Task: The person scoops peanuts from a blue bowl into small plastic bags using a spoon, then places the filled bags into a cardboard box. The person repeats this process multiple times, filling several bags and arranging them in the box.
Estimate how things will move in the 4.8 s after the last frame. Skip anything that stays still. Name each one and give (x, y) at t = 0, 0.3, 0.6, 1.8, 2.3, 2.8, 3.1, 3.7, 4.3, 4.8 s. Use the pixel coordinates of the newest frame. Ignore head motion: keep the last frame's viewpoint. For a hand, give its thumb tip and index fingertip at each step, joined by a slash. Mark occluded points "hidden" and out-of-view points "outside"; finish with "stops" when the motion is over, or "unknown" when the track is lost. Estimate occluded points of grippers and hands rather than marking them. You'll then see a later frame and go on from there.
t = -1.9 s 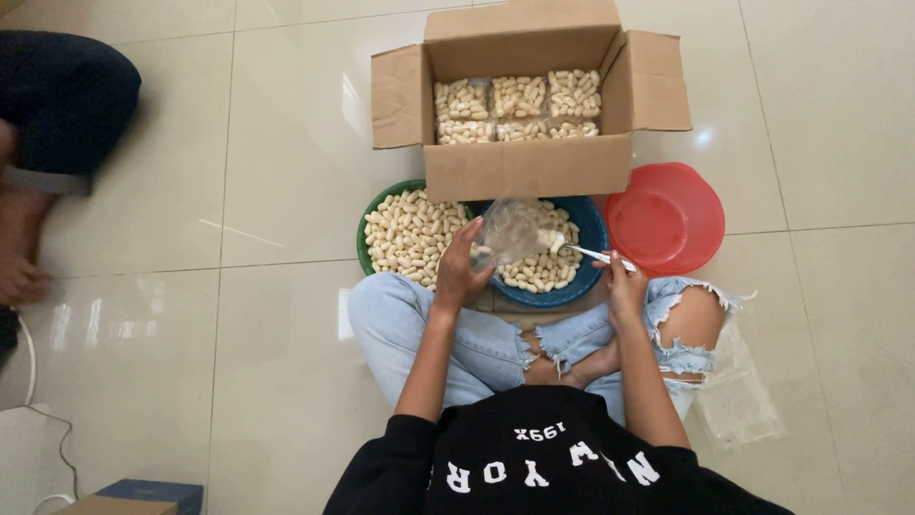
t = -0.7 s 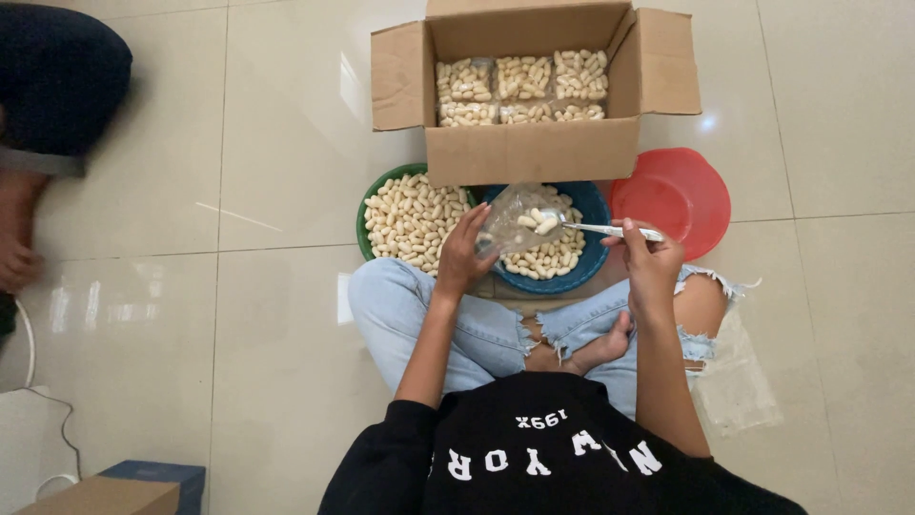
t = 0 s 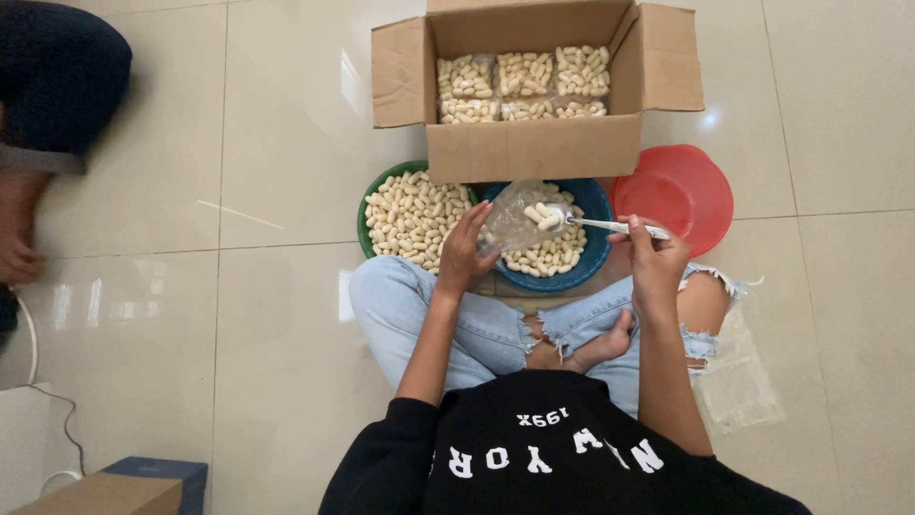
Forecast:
metal spoon: (600, 223) (596, 219) (601, 218) (581, 243) (580, 242) (586, 240) (594, 235) (631, 212) (603, 218) (602, 223)
right hand: (633, 216)/(622, 214) (629, 216)/(618, 212) (641, 216)/(630, 212) (596, 239)/(590, 238) (600, 240)/(592, 240) (609, 239)/(601, 237) (620, 233)/(611, 232) (667, 216)/(656, 213) (633, 214)/(623, 211) (631, 214)/(620, 215)

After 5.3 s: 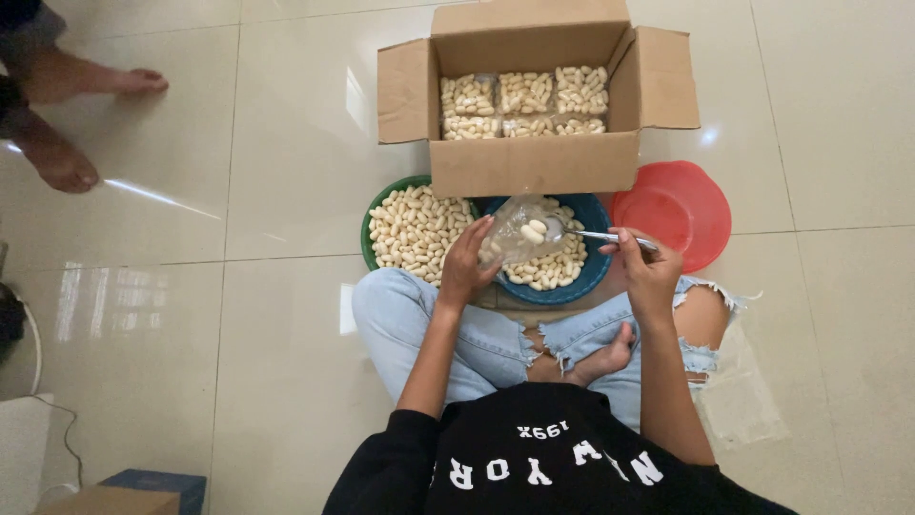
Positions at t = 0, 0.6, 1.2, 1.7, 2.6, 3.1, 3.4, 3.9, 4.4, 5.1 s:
metal spoon: (596, 235) (633, 224) (576, 257) (583, 254) (587, 257) (591, 253) (627, 235) (605, 232) (638, 221) (580, 264)
right hand: (622, 230)/(610, 228) (670, 231)/(658, 227) (592, 254)/(589, 252) (607, 252)/(598, 249) (611, 251)/(602, 251) (618, 249)/(608, 249) (657, 234)/(645, 233) (635, 231)/(627, 229) (678, 231)/(665, 224) (598, 259)/(593, 258)

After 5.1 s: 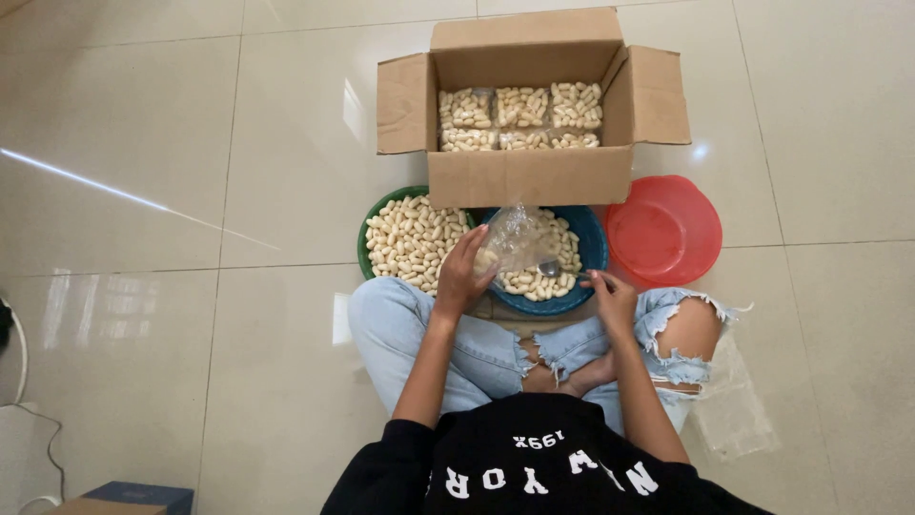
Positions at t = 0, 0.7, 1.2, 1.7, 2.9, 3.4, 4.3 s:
metal spoon: (575, 275) (581, 262) (588, 257) (580, 270) (613, 243) (600, 241) (614, 236)
right hand: (592, 269)/(587, 268) (599, 266)/(594, 263) (610, 263)/(604, 260) (601, 267)/(595, 266) (642, 246)/(633, 245) (635, 241)/(626, 236) (654, 247)/(644, 240)

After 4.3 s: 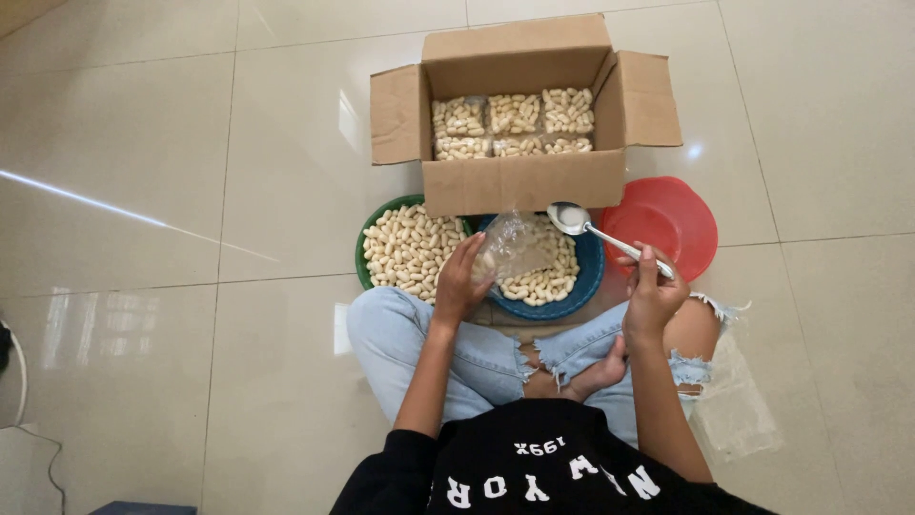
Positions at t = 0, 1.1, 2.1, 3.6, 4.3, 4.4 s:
metal spoon: (608, 237) (580, 268) (569, 276) (593, 243) (584, 248) (584, 248)
right hand: (648, 247)/(637, 241) (602, 272)/(597, 268) (589, 273)/(583, 270) (627, 243)/(619, 237) (610, 249)/(603, 242) (609, 250)/(600, 243)

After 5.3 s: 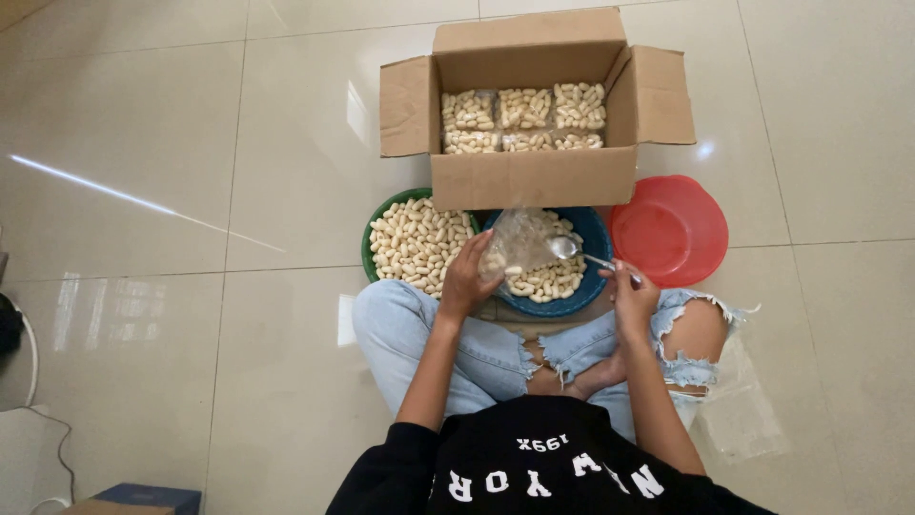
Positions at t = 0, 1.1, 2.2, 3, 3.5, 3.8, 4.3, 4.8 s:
metal spoon: (592, 257) (569, 275) (575, 272) (590, 265) (611, 251) (634, 236) (602, 238) (589, 262)
right hand: (617, 260)/(612, 257) (584, 273)/(583, 268) (595, 272)/(591, 268) (612, 267)/(608, 262) (635, 255)/(630, 249) (663, 245)/(658, 236) (633, 246)/(627, 237) (610, 267)/(609, 262)

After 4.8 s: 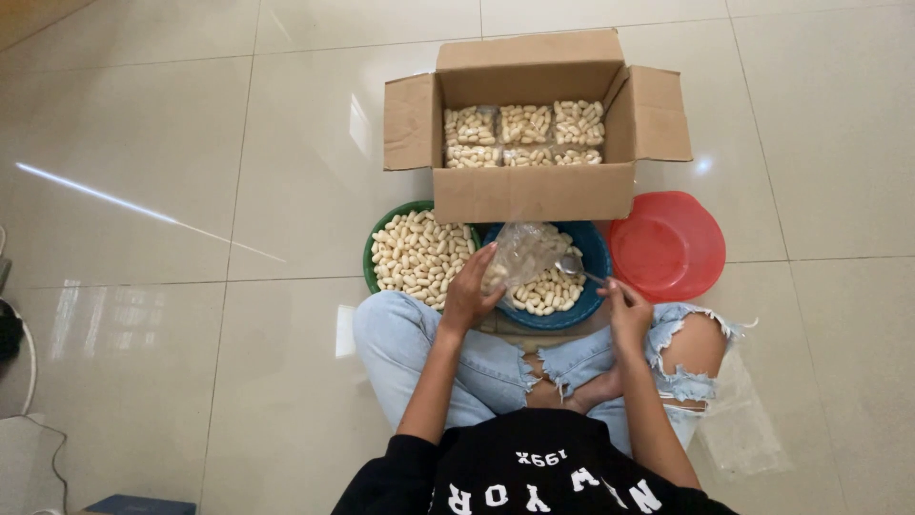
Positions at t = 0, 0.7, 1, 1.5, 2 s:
metal spoon: (590, 276) (572, 283) (566, 291) (575, 284) (589, 276)
right hand: (612, 281)/(611, 276) (590, 287)/(587, 281) (581, 288)/(578, 285) (592, 286)/(587, 282) (609, 282)/(605, 277)

